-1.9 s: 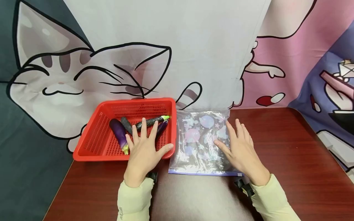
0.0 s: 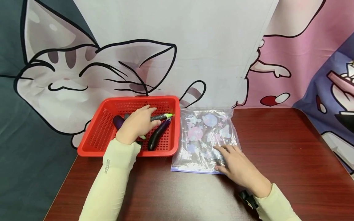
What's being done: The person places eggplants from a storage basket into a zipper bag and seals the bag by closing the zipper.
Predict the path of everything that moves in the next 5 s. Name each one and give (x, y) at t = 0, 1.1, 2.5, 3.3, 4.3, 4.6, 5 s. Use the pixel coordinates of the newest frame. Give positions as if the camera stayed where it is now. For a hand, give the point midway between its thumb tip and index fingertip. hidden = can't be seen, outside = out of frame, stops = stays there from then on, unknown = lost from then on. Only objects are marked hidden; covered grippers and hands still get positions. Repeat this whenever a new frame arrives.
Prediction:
long dark purple eggplant: (158, 133) (158, 133) (159, 131) (159, 128) (156, 121) (155, 123) (156, 125)
left hand: (157, 115) (155, 128) (152, 138) (149, 133) (141, 132) (141, 133) (139, 137)
right hand: (215, 157) (214, 168) (217, 170) (220, 163) (224, 158) stops

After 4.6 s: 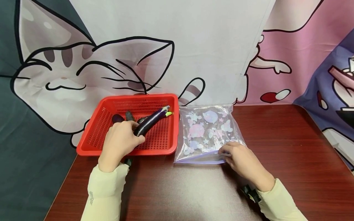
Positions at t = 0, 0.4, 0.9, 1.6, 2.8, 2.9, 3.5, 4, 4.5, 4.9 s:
long dark purple eggplant: (148, 123) (148, 126) (155, 132) (175, 145) (189, 159) (190, 159) (194, 160) (197, 158) (200, 157) (202, 156)
left hand: (139, 132) (138, 136) (144, 141) (163, 153) (177, 166) (178, 167) (181, 173) (185, 170) (190, 167) (193, 165)
right hand: (223, 156) (221, 155) (220, 154) (220, 153) (222, 148) stops

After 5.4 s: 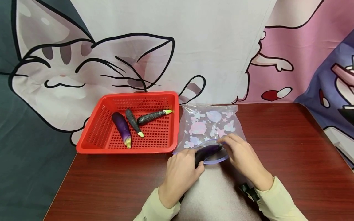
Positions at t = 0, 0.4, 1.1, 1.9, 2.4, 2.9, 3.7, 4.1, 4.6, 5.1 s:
long dark purple eggplant: (206, 153) (208, 151) (212, 150) (214, 146) (216, 144) (218, 141) (218, 137) (219, 135) stops
left hand: (198, 160) (202, 157) (208, 157) (211, 158) (215, 155) (217, 154) (218, 148) (219, 145) (215, 147) (216, 147)

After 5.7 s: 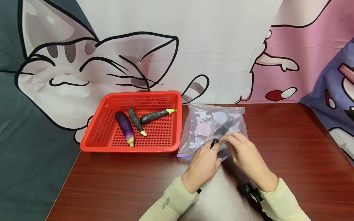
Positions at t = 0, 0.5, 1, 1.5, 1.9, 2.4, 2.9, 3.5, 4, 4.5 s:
left hand: (221, 150) (220, 154) (215, 152) (206, 146) (197, 139) (183, 127) (172, 118) (160, 111) (151, 106) (147, 106)

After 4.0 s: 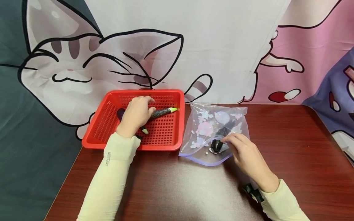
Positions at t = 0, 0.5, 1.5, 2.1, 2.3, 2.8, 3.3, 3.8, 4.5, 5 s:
left hand: (154, 105) (149, 104) (148, 114) (148, 117) (148, 118) (148, 118) (148, 115) (147, 115) (145, 116) (149, 121)

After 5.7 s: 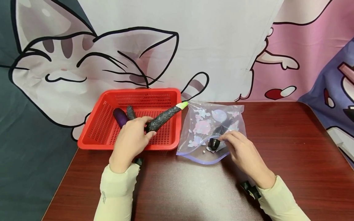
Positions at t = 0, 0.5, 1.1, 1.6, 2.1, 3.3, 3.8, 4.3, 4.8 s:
long dark cucumber with light green tip: (163, 118) (170, 123) (180, 131) (184, 136) (190, 145) (196, 154) (199, 155) (203, 155) (206, 154)
left hand: (153, 126) (160, 132) (168, 141) (172, 147) (177, 155) (183, 166) (186, 166) (190, 166) (196, 163)

